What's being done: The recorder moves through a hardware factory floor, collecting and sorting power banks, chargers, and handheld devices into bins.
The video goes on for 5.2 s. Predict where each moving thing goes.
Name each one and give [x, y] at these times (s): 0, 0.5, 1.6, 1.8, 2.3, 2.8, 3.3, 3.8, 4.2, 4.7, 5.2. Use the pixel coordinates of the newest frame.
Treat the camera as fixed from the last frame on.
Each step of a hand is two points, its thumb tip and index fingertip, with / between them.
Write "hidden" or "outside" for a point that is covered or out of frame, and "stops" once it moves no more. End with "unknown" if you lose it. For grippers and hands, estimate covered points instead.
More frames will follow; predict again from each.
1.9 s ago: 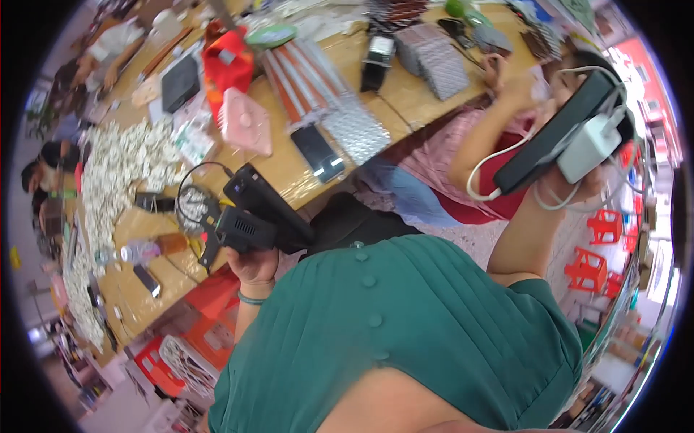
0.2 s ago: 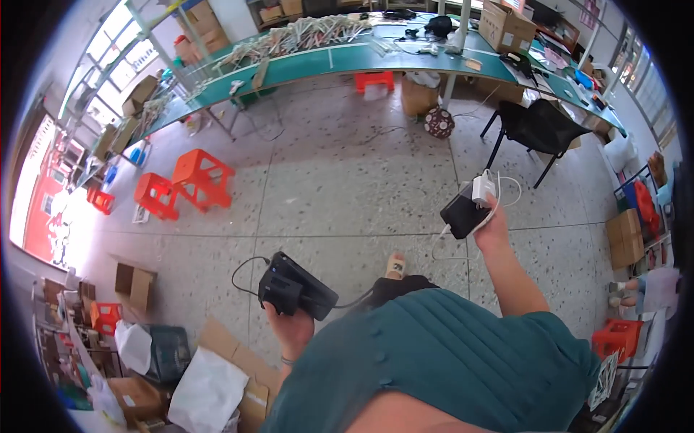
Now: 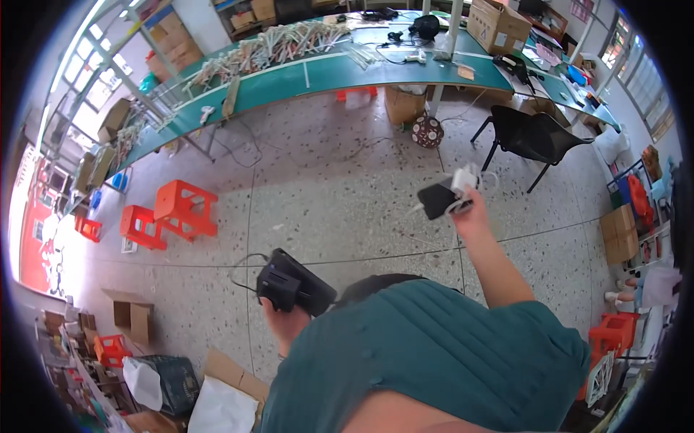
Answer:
black power bank: [437, 199] [357, 102] [335, 68] [338, 71] [336, 70] [337, 74] [332, 70] stops
white charger with cable: [464, 180] [376, 94] [343, 57] stops
black action camera: [278, 287] [235, 164] [273, 54] [278, 51] [273, 54] [267, 60] [268, 62] stops
black power bank with black cable: [307, 283] [257, 163] [284, 56] [288, 54] [284, 56] [279, 62] [280, 63] stops
left hand: [259, 302]/[276, 275] [222, 168]/[236, 163] [264, 50]/[272, 54] [269, 47]/[277, 52] [264, 50]/[271, 55] [257, 57]/[264, 61] [258, 59]/[265, 64] stops
right hand: [468, 186]/[461, 181] [375, 89]/[375, 92] [352, 54]/[354, 61] [353, 56]/[358, 61] [345, 72]/[345, 61] [346, 79]/[346, 65] [342, 72]/[337, 65] [334, 78]/[328, 67] stops

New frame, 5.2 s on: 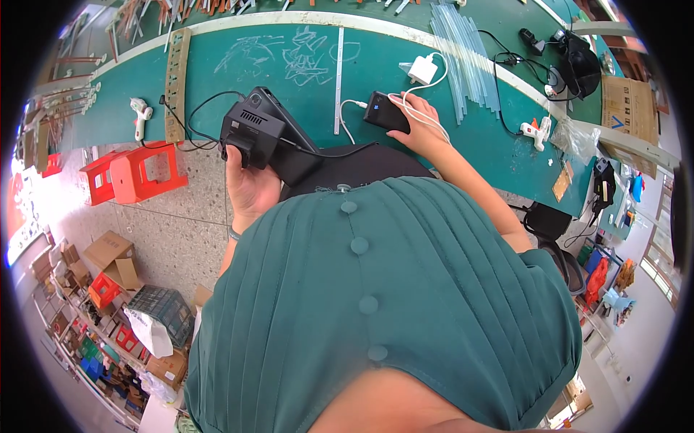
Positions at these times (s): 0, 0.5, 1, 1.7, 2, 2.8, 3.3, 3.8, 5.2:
black power bank: [387, 114] [391, 110] hidden hidden hidden hidden [410, 122] [377, 145] [597, 256]
black action camera: [257, 133] [258, 134] [269, 131] [239, 135] [234, 136] [258, 101] [248, 99] [247, 115] [575, 174]
black power bank with black cable: [293, 138] [294, 139] [306, 142] [273, 142] [267, 143] [283, 127] [276, 120] [275, 132] [577, 188]
right hand: [393, 135]/[392, 97] [390, 131]/[399, 91] [395, 96]/[395, 100] [398, 98]/[404, 95] [397, 99]/[401, 97] [371, 93]/[375, 92] [403, 140]/[429, 115] [390, 130]/[372, 129] [605, 272]/[604, 250]

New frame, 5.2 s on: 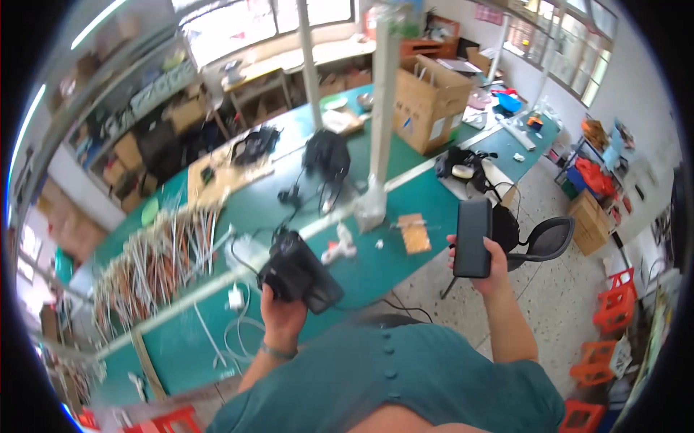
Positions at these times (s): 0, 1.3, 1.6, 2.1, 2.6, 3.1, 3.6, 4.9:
black power bank: [473, 238] outside outside outside outside outside hidden hidden
black action camera: [284, 276] [348, 210] [344, 215] [356, 197] [347, 223] [348, 214] [343, 250] hidden
black power bank with black cable: [311, 274] [367, 215] [363, 218] [374, 201] [365, 223] [366, 215] [359, 250] [313, 277]
black power bank: hidden outside outside outside outside outside [514, 10] [388, 233]
black power bank: hidden hidden hidden hidden hidden outside [514, 18] [368, 254]
left hand: [262, 285]/[280, 260] [330, 233]/[333, 217] [326, 237]/[328, 224] [340, 218]/[338, 206] [331, 237]/[331, 224] [332, 235]/[332, 224] [331, 258]/[327, 251] [293, 292]/[273, 299]
right hand: [492, 233]/[466, 226] outside outside outside outside outside [515, 17]/[535, 13] [385, 236]/[378, 211]

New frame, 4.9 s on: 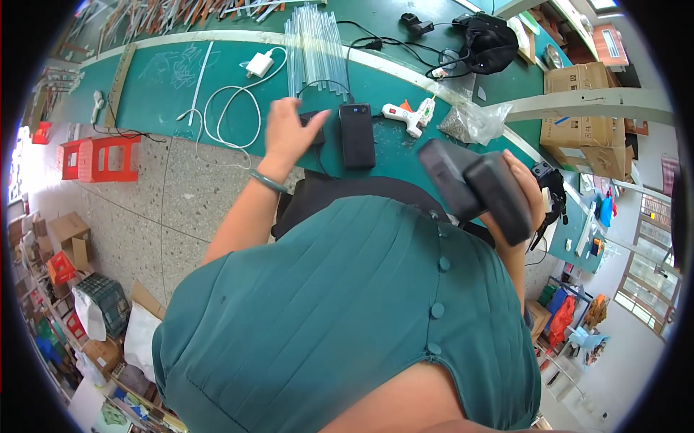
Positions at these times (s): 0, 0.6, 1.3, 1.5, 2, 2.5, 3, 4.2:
black power bank: [499, 198] [444, 132] [459, 183] [463, 188] [464, 193] [467, 197] [468, 197] [374, 122]
black power bank: [452, 179] [407, 127] [422, 162] [415, 158] [417, 163] [422, 171] [421, 172] [367, 111]
left hand: [325, 111]/[296, 98] [415, 137]/[444, 125] [422, 135]/[439, 144] [416, 122]/[431, 129] [435, 131]/[437, 130] [450, 149]/[447, 143] [447, 175]/[446, 147] [354, 92]/[381, 91]
right hand: [486, 189]/[513, 165] [488, 128]/[500, 95] [488, 150]/[472, 145] [495, 155]/[476, 152] [498, 160]/[475, 151] [505, 168]/[480, 157] [507, 170]/[481, 159] [664, 188]/[663, 178]

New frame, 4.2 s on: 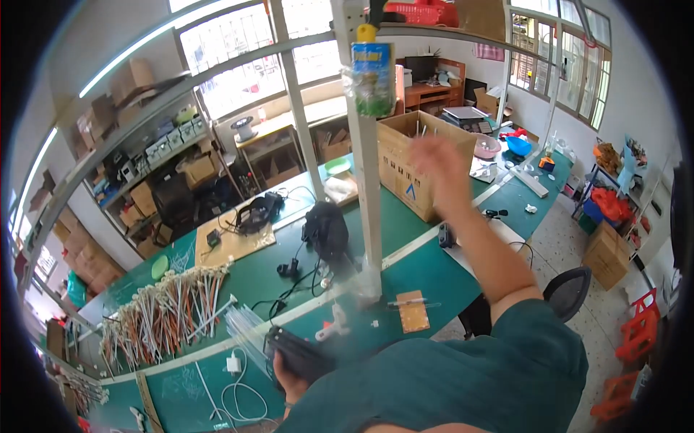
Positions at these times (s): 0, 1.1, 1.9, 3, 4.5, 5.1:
black power bank: hidden [432, 190] [336, 333] [297, 380] [325, 382] [342, 366]
black power bank: [307, 355] hidden [307, 338] [314, 366] [336, 361] [354, 346]
black power bank: [293, 355] [334, 336] hidden [306, 373] [330, 371] [348, 356]
left hand: [275, 353]/[291, 338] [301, 334]/[319, 323] [307, 335]/[330, 318] [281, 382]/[300, 353] [314, 387]/[323, 357] [326, 373]/[336, 339]
right hand: [416, 153]/[413, 148] [454, 211]/[466, 170] [365, 343]/[355, 310] [394, 264]/[382, 244] [432, 6]/[433, 2] [417, 16]/[425, 6]

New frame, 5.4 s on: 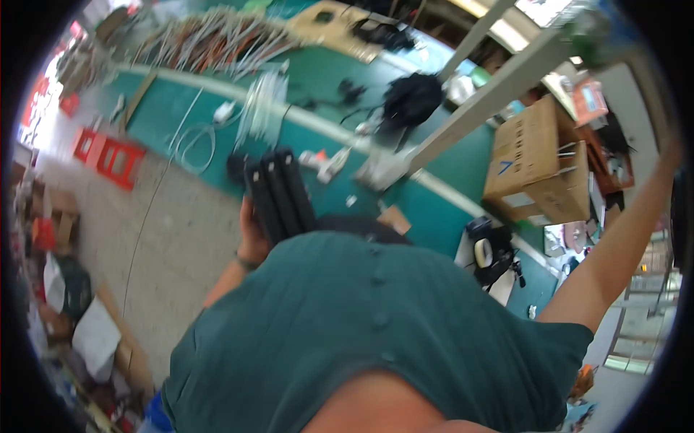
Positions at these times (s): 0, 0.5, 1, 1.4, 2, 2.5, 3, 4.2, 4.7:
black power bank: [264, 202] [237, 278] [210, 279] [190, 268] [208, 240] [210, 236] [160, 278] [210, 224] [223, 238]
black power bank: [296, 193] [265, 250] [237, 254] [219, 246] [241, 223] [243, 224] [179, 256] [240, 222] [248, 220]
black power bank: [280, 197] [252, 263] [223, 266] [206, 257] [226, 230] [228, 230] [171, 266] [226, 223] [237, 227]
left hand: [262, 246]/[292, 212] [204, 271]/[244, 233] [179, 272]/[220, 242] [164, 256]/[209, 231] [188, 226]/[217, 218] [191, 225]/[220, 217] [141, 264]/[162, 250] [202, 207]/[221, 207] [206, 222]/[227, 220]

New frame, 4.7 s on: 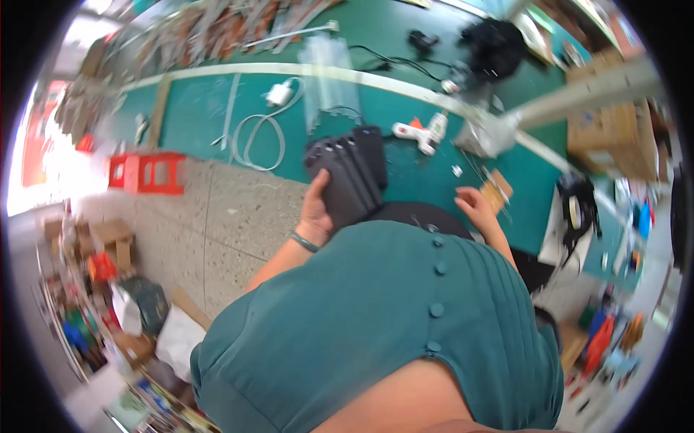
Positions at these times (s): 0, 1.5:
black power bank: [337, 184] [370, 176]
black power bank: [362, 170] [412, 165]
black power bank: [351, 175] [396, 168]
left hand: [321, 170]/[342, 165] [361, 162]/[402, 157]
right hand: [456, 201]/[457, 191] [405, 227]/[421, 157]

